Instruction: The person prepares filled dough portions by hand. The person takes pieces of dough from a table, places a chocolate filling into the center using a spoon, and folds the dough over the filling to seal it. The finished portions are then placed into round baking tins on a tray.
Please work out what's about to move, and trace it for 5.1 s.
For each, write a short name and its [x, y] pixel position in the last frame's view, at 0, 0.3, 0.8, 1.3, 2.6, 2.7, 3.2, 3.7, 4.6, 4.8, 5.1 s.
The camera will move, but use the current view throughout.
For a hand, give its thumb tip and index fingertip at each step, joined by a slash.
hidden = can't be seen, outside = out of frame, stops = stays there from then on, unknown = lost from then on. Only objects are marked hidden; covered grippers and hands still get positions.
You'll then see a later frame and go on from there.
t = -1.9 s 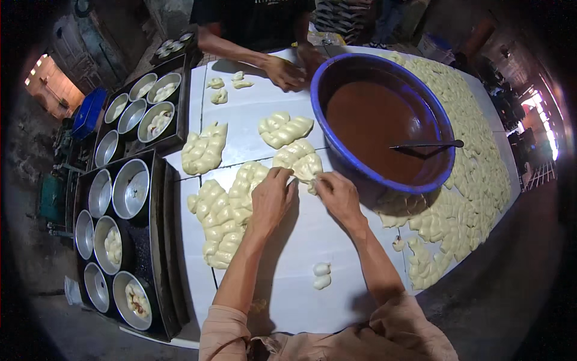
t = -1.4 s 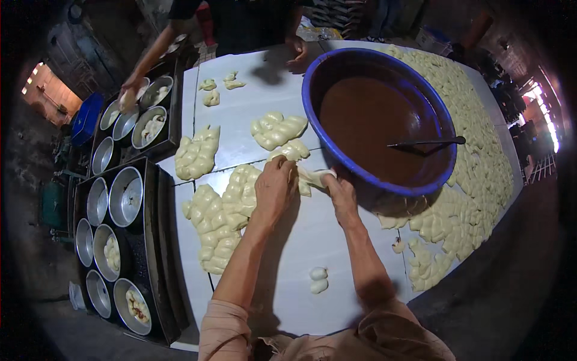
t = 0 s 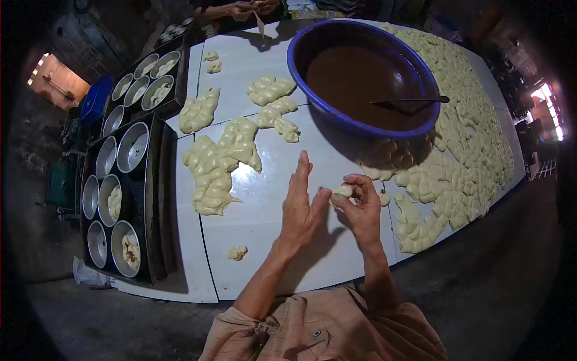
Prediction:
pale dough piece: [343, 191] [348, 194] [362, 120] [345, 158] [294, 207] [292, 208] [295, 218] [297, 217] stops
left hand: [334, 189]/[304, 151] [369, 206]/[335, 153] [330, 190]/[328, 180] [325, 162]/[344, 161] [299, 205]/[300, 195] [289, 203]/[290, 196] [287, 222]/[282, 214] [341, 228]/[343, 214] [390, 215]/[396, 202] [391, 207]/[396, 192] [397, 202]/[401, 195]
right hand: [337, 195]/[345, 181] [360, 180]/[356, 172] [360, 120]/[360, 118] [347, 137]/[344, 136] [300, 193]/[305, 189] [296, 200]/[297, 190] [303, 213]/[298, 200] [419, 262]/[418, 260] [401, 223]/[413, 215] [409, 226]/[412, 219] [404, 216]/[413, 204]

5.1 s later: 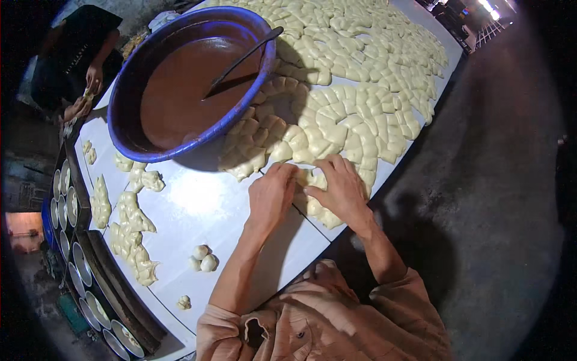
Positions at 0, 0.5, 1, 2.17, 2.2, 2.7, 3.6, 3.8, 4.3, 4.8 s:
pale dough piece: [310, 179] [329, 160] [347, 171] [284, 188] [278, 189] [240, 193] [183, 119] [183, 153] [190, 219] [185, 237]
left hand: [292, 180]/[293, 169] [328, 185]/[319, 162] [325, 178]/[324, 168] [279, 206]/[269, 184] [273, 204]/[259, 179] [249, 197]/[226, 159] [208, 201]/[208, 187] [192, 193]/[205, 170] [179, 225]/[184, 214] [173, 223]/[180, 214]
right hand: [313, 187]/[317, 167] [329, 168]/[322, 146] [341, 180]/[337, 167] [288, 190]/[288, 178] [285, 188]/[286, 174] [238, 175]/[232, 168] [174, 118]/[184, 118] [167, 132]/[174, 136] [200, 230]/[184, 208] [196, 242]/[184, 232]

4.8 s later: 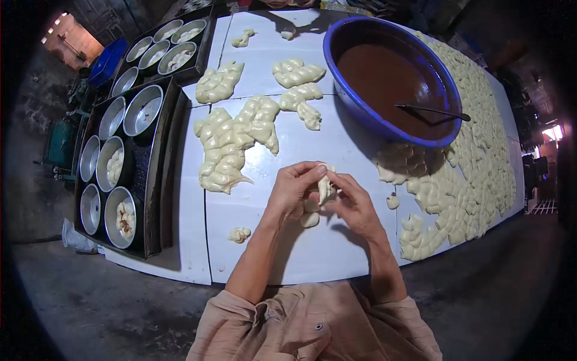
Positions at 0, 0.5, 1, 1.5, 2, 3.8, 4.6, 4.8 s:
pale dough piece: [325, 185] [327, 193] [303, 195] stops
pale dough piece: hidden hidden hidden [411, 225] [413, 231] [438, 223] [410, 190] [413, 142]
left hand: [325, 166]/[326, 163] [323, 186]/[329, 180] [289, 176]/[289, 171] [315, 190]/[309, 173] [401, 227]/[418, 210] [433, 236]/[434, 211] [427, 207]/[411, 157] [407, 200]/[395, 163]
right hand: [328, 196]/[324, 181] [331, 181]/[338, 176] [312, 192]/[308, 184] [417, 214]/[420, 212] [409, 235]/[420, 223] [440, 230]/[442, 214] [425, 179]/[417, 168] [422, 139]/[419, 129]

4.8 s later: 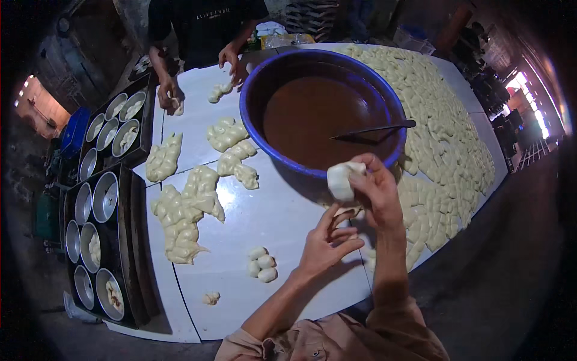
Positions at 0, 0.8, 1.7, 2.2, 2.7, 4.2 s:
pale dough piece: [343, 180] [327, 182] [283, 233] [285, 243] [278, 245] [274, 254]
left hand: [356, 236]/[337, 201] [310, 202]/[322, 192] [279, 218]/[283, 215] [283, 240]/[286, 231] [255, 238]/[255, 229] [385, 254]/[382, 246]
right hand: [351, 175]/[348, 164] [328, 161]/[324, 162] [289, 237]/[285, 225] [286, 233]/[295, 229] [280, 250]/[281, 239] [392, 249]/[390, 245]

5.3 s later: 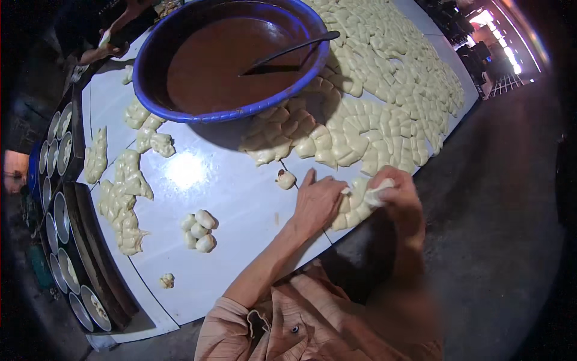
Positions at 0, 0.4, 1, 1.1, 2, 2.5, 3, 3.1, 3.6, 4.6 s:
pale dough piece: [198, 230] [198, 230] [198, 230] [198, 230] [198, 230] hidden hidden hidden hidden [210, 222]
pale dough piece: [206, 219] [206, 219] [206, 219] [206, 219] [206, 219] [206, 219] [206, 219] [206, 219] [206, 219] [216, 210]
pale dough piece: [379, 192] [349, 168] [306, 173] [285, 171] [222, 112] [224, 186] [212, 209] [214, 202] [227, 227] [233, 222]
left hand: [341, 194]/[342, 188] [348, 187]/[338, 159] [325, 193]/[288, 129] [312, 185]/[265, 124] [210, 159]/[224, 144] [210, 197]/[211, 186] [194, 203]/[200, 195] [201, 211]/[203, 199] [222, 232]/[222, 218] [220, 246]/[175, 214]
right hand: [376, 193]/[372, 188] [355, 169]/[348, 153] [303, 166]/[297, 152] [287, 156]/[281, 144] [197, 95]/[199, 97] [220, 202]/[211, 185] [213, 224]/[202, 210] [213, 220]/[204, 208] [221, 219]/[225, 214] [227, 229]/[234, 195]

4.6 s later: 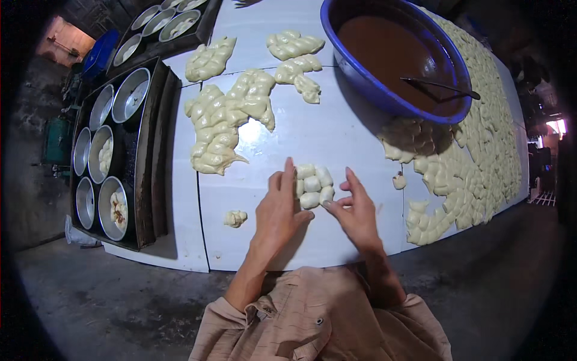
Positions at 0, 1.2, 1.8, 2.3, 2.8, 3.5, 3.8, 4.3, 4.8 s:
pale dough piece: [312, 184] [99, 203] [101, 200] hidden hidden hidden hidden hidden hidden
pale dough piece: [306, 171] [93, 201] [96, 197] hidden hidden hidden hidden hidden hidden
pale dough piece: [324, 176] [99, 194] [101, 190] hidden hidden hidden hidden hidden hidden
pale dough piece: [326, 194] [107, 203] [108, 200] hidden hidden hidden hidden hidden hidden
cluster of filled dough balls: [307, 196] [94, 213] [102, 207] hidden hidden hidden hidden hidden hidden
pale dough piece: hidden hidden hidden [418, 215] [418, 215] [429, 219] [431, 218] [440, 219] [440, 219]
left hand: [310, 211]/[284, 159] [99, 217]/[87, 201] [101, 213]/[96, 202] [104, 195]/[99, 165] [407, 228]/[402, 203] [417, 224]/[416, 210] [416, 224]/[417, 194] [427, 224]/[428, 210] [423, 220]/[424, 215]
right hand: [328, 198]/[345, 171] [90, 195]/[95, 190] [121, 152]/[122, 142] [404, 238]/[403, 233] [418, 209]/[425, 199] [424, 219]/[424, 211] [432, 214]/[428, 209] [435, 215]/[434, 209] [434, 220]/[435, 215]

